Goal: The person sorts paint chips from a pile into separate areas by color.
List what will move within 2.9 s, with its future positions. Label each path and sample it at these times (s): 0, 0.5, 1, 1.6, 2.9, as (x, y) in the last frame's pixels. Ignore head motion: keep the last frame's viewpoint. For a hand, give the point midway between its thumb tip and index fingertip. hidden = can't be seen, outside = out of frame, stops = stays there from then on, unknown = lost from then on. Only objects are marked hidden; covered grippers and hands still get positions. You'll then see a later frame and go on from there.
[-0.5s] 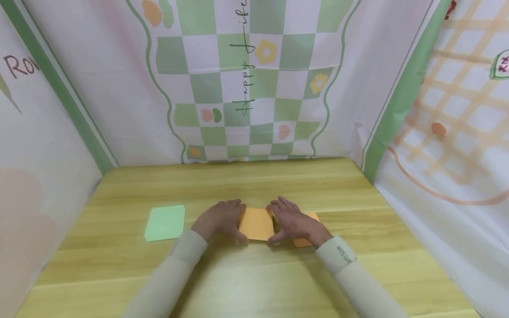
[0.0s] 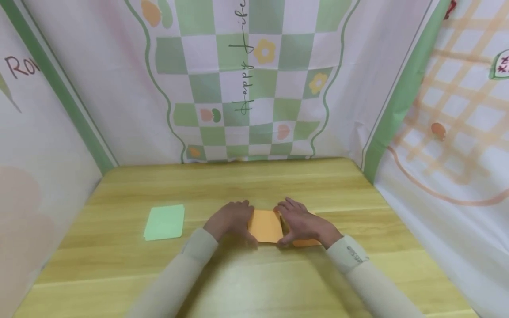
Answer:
orange paint chip: (266, 226) (281, 229) (293, 231) (303, 231) (309, 232)
left hand: (263, 233) (279, 234) (290, 235) (301, 236) (307, 237)
right hand: (287, 227) (302, 229) (314, 231) (324, 231) (331, 231)

